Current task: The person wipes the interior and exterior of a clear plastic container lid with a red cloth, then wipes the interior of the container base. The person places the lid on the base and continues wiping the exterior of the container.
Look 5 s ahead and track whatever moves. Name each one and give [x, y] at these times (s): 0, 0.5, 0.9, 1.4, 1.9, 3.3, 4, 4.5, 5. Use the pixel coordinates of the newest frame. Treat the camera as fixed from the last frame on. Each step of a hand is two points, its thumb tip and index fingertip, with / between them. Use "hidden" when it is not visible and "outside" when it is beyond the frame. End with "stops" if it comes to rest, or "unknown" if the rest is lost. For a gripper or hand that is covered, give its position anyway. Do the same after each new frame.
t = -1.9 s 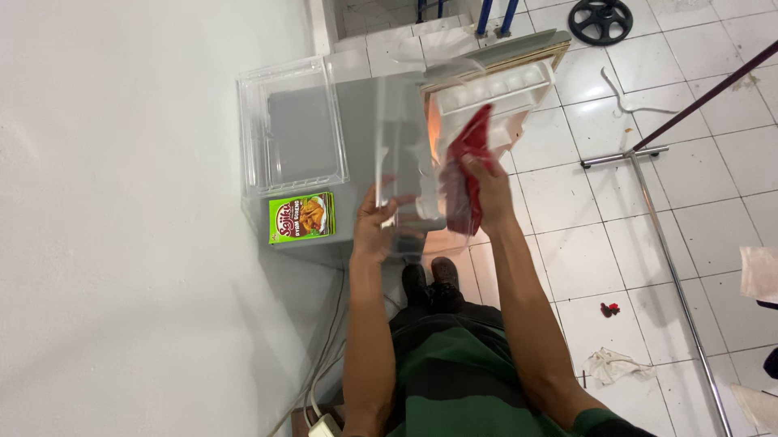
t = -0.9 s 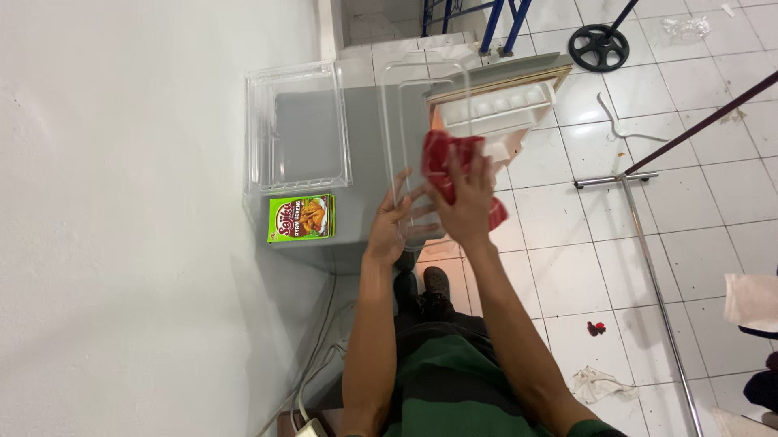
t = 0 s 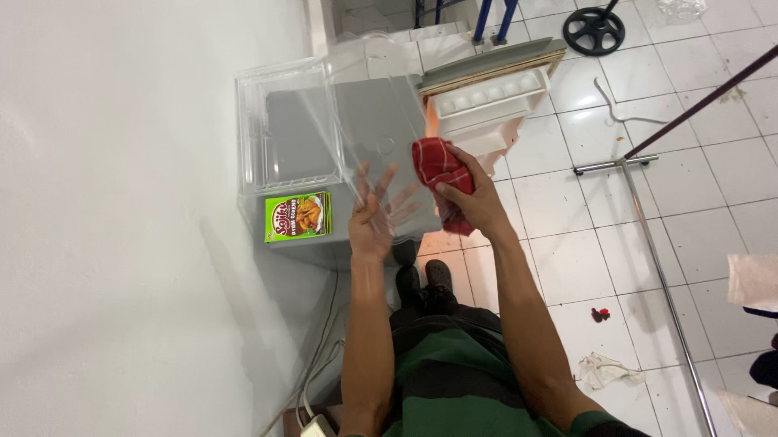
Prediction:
clear plastic lid with rounded corners: [384, 143] [380, 163] [400, 164] [423, 179] [381, 169] [438, 214] [396, 173] [358, 161] [370, 155]
red checked cloth: [442, 177] [447, 172] [434, 147] [432, 137] [448, 192] [469, 141] [451, 185] [451, 179] [458, 180]
left hand: [370, 194]/[366, 166] [383, 197]/[365, 154] [392, 201]/[379, 154] [401, 214]/[400, 164] [372, 204]/[358, 156] [417, 233]/[435, 193] [388, 204]/[376, 161] [376, 194]/[339, 169] [358, 184]/[331, 159]
right hand: [439, 188]/[450, 148] [448, 196]/[452, 151] [428, 173]/[444, 128] [422, 163]/[439, 123] [440, 194]/[444, 165] [423, 122]/[431, 109] [438, 173]/[438, 181] [450, 161]/[445, 169] [463, 158]/[457, 161]

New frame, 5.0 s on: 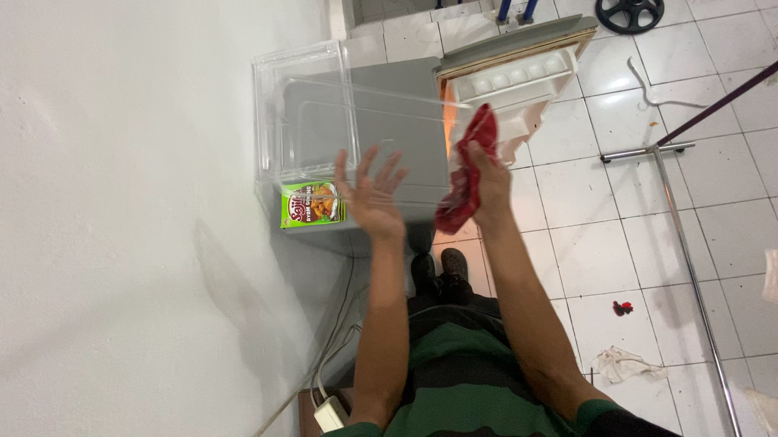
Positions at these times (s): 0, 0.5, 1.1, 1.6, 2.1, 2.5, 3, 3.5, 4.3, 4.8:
clear plastic lid with rounded corners: [377, 146] [443, 131] [447, 137] [445, 157] [444, 155] [470, 174] [442, 162] [443, 133] [426, 168] [479, 201]
red checked cloth: [467, 170] [506, 159] [518, 157] [486, 163] [494, 149] [453, 153] [502, 131] [494, 156] [504, 143] [476, 163]
left hand: [365, 175]/[338, 150] [351, 176]/[344, 148] [357, 193]/[343, 159] [391, 197]/[375, 159] [378, 200]/[364, 162] [409, 193]/[397, 156] [371, 203]/[359, 161] [384, 198]/[361, 162] [353, 213]/[353, 170] [406, 211]/[419, 182]
right hand: [473, 147]/[466, 150] [527, 133]/[516, 130] [538, 131]/[529, 125] [440, 161]/[481, 124] [465, 151]/[490, 123] [414, 181]/[423, 145] [491, 140]/[532, 122] [505, 143]/[499, 136] [494, 150]/[518, 127] [440, 165]/[458, 136]

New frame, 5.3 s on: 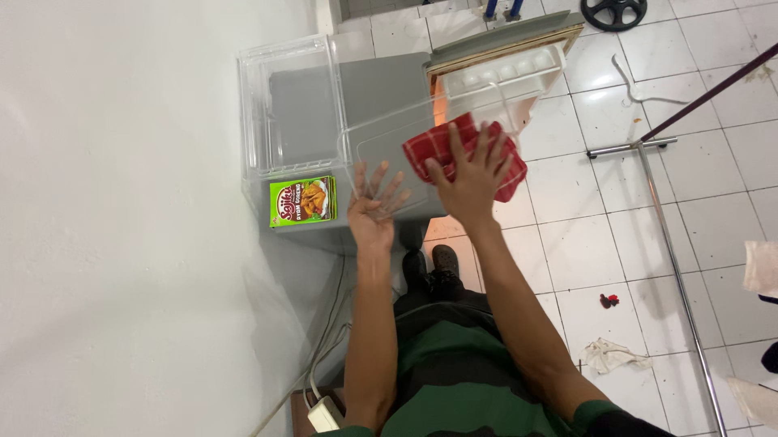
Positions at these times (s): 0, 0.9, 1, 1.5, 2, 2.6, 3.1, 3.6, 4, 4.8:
clear plastic lid with rounded corners: [432, 148] [450, 169] [458, 179] [439, 170] [418, 146] [443, 131] [448, 161] [450, 150] [449, 151] [421, 149]
red checked cloth: [464, 153] [452, 167] [451, 169] [496, 152] [481, 162] [468, 165] [514, 156] [481, 156] [479, 146] [426, 163]
left hand: [376, 202]/[365, 163] [393, 209]/[391, 173] [393, 209]/[395, 179] [371, 212]/[373, 174] [359, 212]/[354, 172] [381, 208]/[368, 170] [345, 197]/[356, 163] [401, 191]/[397, 161] [403, 191]/[399, 166] [398, 192]/[391, 172]
right hand: [426, 162]/[450, 125] [407, 191]/[424, 145] [405, 197]/[417, 150] [476, 150]/[522, 120] [500, 147]/[486, 140] [469, 157]/[470, 148] [529, 140]/[519, 139] [479, 151]/[479, 145] [468, 149]/[503, 123] [418, 176]/[443, 140]

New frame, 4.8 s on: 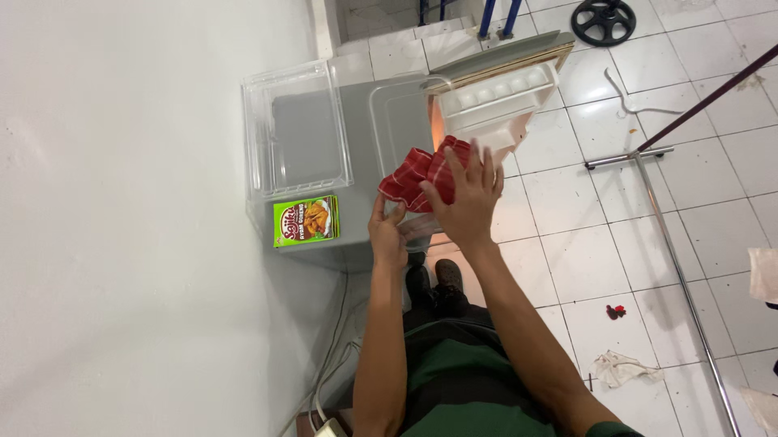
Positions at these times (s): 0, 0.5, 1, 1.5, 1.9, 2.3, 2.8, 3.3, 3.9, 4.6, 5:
clear plastic lid with rounded corners: [422, 160] [435, 167] [452, 166] [440, 168] [404, 152] [438, 173] [443, 181] [394, 148] [465, 186] [400, 155] [467, 195]
red checked cloth: [428, 174] [429, 167] [452, 162] [469, 155] [446, 180] [472, 164] [467, 175] [442, 188] [458, 159] [421, 175] [501, 149]
left hand: [401, 202]/[393, 183] [406, 206]/[402, 185] [411, 211]/[401, 185] [400, 210]/[397, 186] [385, 207]/[376, 180] [402, 211]/[395, 184] [396, 218]/[391, 190] [379, 200]/[368, 179] [420, 212]/[420, 188] [385, 198]/[374, 177] [419, 219]/[423, 199]
right hand: [420, 186]/[444, 151] [422, 203]/[406, 183] [425, 189]/[421, 158] [464, 173]/[479, 138] [448, 185]/[456, 161] [475, 169]/[478, 151] [470, 178]/[472, 161] [441, 191]/[443, 171] [427, 190]/[426, 157] [413, 194]/[419, 163] [490, 162]/[523, 130]

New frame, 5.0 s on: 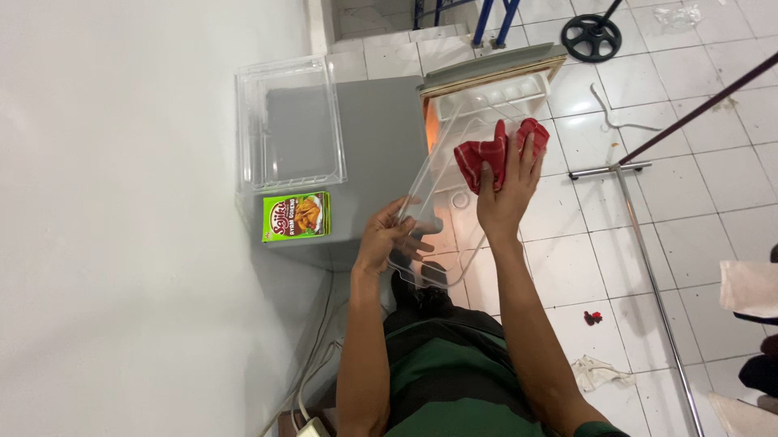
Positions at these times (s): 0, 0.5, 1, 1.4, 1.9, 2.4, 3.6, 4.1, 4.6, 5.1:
clear plastic lid with rounded corners: [462, 197] [385, 153] [443, 197] [420, 165] [442, 196] [428, 175] [390, 147] [437, 186] [408, 161] [426, 196]
red checked cloth: [496, 153] [425, 198] [497, 160] [451, 194] [483, 174] [471, 160] [415, 182] [482, 160] [444, 198] [471, 175]
left hand: [413, 219]/[418, 200] [359, 207]/[349, 187] [393, 223]/[396, 200] [388, 199]/[384, 180] [393, 219]/[398, 198] [390, 208]/[391, 186] [379, 202]/[363, 180] [391, 219]/[391, 190] [386, 209]/[377, 183] [383, 227]/[382, 200]
right hand: [485, 165]/[519, 135] [425, 208]/[427, 183] [495, 166]/[499, 151] [450, 196]/[450, 182] [488, 173]/[487, 163] [452, 178]/[476, 142] [412, 207]/[430, 160] [472, 174]/[483, 155] [441, 210]/[447, 189] [468, 181]/[470, 167]

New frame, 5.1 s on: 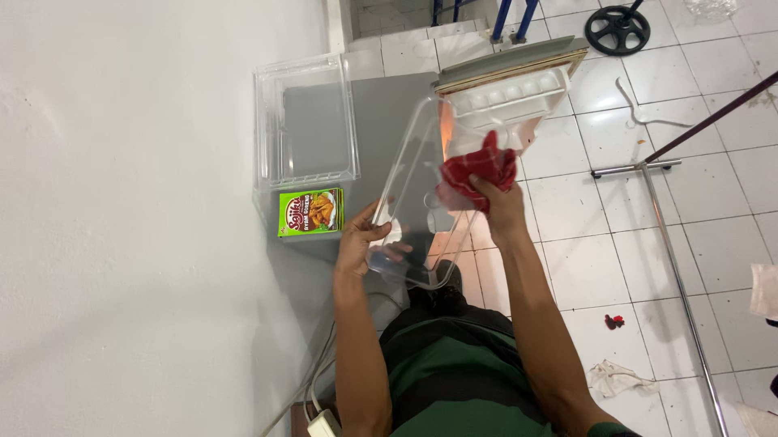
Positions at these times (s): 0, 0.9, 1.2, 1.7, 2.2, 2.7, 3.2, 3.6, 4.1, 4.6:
clear plastic lid with rounded corners: [433, 194] [445, 195] [441, 203] [438, 215] [411, 189] [455, 134] [428, 159] [371, 178] [425, 228] [377, 189]
red checked cloth: [478, 172] [499, 166] [463, 177] [455, 197] [492, 173] [456, 179] [506, 171] [456, 188] [454, 198] [456, 205]
left hand: [390, 226]/[389, 199] [398, 227]/[399, 198] [397, 204]/[367, 173] [395, 201]/[391, 197] [333, 200]/[331, 200] [378, 198]/[379, 197] [343, 200]/[340, 186] [375, 202]/[356, 179] [410, 231]/[416, 213] [365, 209]/[348, 181]
right hand: [474, 179]/[476, 165] [494, 172]/[503, 154] [461, 194]/[468, 167] [462, 216]/[458, 184] [488, 189]/[501, 151] [453, 187]/[455, 169] [499, 173]/[499, 159] [456, 189]/[455, 174] [451, 207]/[452, 190] [456, 215]/[455, 194]

